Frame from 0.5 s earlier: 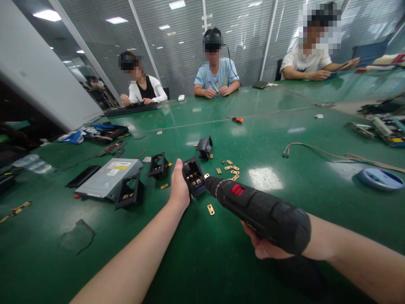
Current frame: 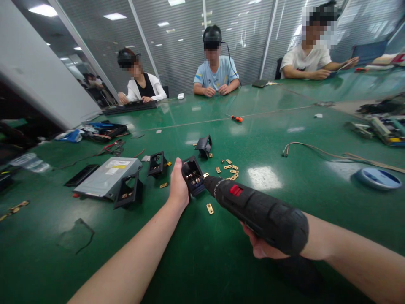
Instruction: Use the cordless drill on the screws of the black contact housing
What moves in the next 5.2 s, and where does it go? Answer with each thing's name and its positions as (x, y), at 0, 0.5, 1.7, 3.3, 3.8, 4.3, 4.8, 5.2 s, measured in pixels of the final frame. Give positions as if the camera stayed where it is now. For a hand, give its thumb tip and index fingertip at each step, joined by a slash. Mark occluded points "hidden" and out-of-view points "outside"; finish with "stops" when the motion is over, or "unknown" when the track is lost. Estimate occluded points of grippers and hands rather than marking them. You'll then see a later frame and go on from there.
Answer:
black and red cordless drill: (257, 214) (255, 215) (250, 211) (269, 228) (281, 241) (279, 243) (271, 246) (266, 245)
black contact housing: (194, 177) (194, 176) (193, 176) (193, 179) (193, 185) (192, 183) (196, 187) (189, 188)
left hand: (178, 157)/(190, 163) (177, 158)/(190, 164) (177, 157)/(190, 164) (180, 161)/(190, 167) (182, 164)/(192, 170) (181, 167)/(194, 169) (189, 167)/(189, 169) (195, 178)/(190, 175)
right hand: (250, 265)/(228, 235) (250, 271)/(238, 244) (254, 278)/(245, 240) (268, 271)/(252, 243) (281, 291)/(258, 253) (277, 299)/(256, 258) outside/(252, 264) outside/(256, 266)

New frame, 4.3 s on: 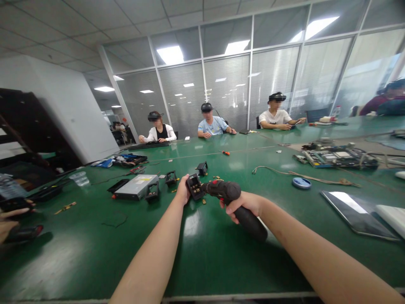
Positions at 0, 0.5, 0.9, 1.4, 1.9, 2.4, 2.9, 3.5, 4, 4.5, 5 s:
black and red cordless drill: (230, 195) (227, 197) (226, 198) (219, 199) (222, 199) (226, 200) stops
left hand: (188, 175)/(195, 178) (193, 174)/(193, 178) (196, 180)/(193, 181) (195, 181)/(192, 181) (195, 186)/(193, 181) unknown
right hand: (227, 214)/(223, 208) (222, 216)/(220, 209) (222, 217)/(223, 212) (215, 216)/(223, 210) (221, 223)/(219, 214) (223, 222)/(219, 214) (223, 220)/(219, 214) (221, 223)/(218, 216) (222, 221)/(219, 215) (222, 221)/(219, 215) (223, 222)/(222, 213)

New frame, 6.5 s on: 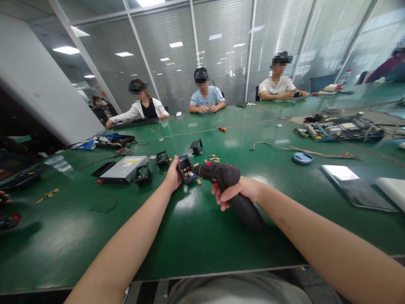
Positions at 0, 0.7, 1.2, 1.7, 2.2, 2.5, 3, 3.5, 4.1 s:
black and red cordless drill: (226, 179) (222, 182) (222, 183) (223, 183) (224, 182) (220, 183) (218, 187) (221, 183) (227, 167)
left hand: (178, 154)/(185, 161) (178, 154)/(185, 162) (178, 153)/(185, 162) (178, 153)/(185, 162) (180, 155)/(185, 161) (186, 160)/(185, 160) (182, 155)/(188, 160) (183, 156)/(187, 160) (184, 157)/(183, 160)
right hand: (221, 201)/(215, 194) (219, 207)/(216, 196) (219, 208)/(216, 195) (219, 207)/(217, 195) (220, 206)/(216, 194) (214, 207)/(214, 196) (210, 212)/(210, 200) (213, 208)/(212, 197) (221, 181)/(215, 164)

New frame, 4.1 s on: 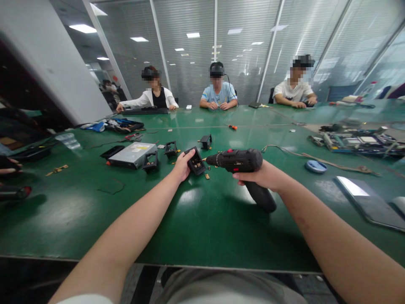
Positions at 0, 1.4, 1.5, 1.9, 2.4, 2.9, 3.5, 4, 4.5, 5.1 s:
black and red cordless drill: (240, 163) (237, 149) stops
right hand: (233, 177)/(227, 159) (239, 159)/(261, 133) (239, 160)/(261, 133) (239, 159)/(260, 133) (239, 160)/(260, 133) (240, 159)/(260, 133) stops

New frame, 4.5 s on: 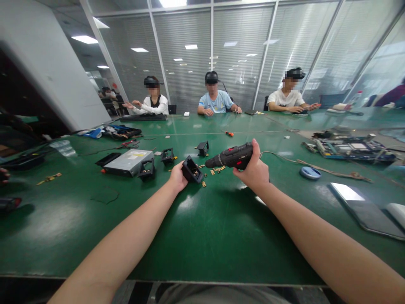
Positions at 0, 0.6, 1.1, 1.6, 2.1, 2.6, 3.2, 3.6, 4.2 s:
right hand: (238, 167)/(257, 141) (237, 167)/(258, 141) (234, 164)/(262, 143) (235, 165)/(245, 158) (238, 165)/(248, 158) (234, 163)/(247, 154) (232, 161)/(242, 155) stops

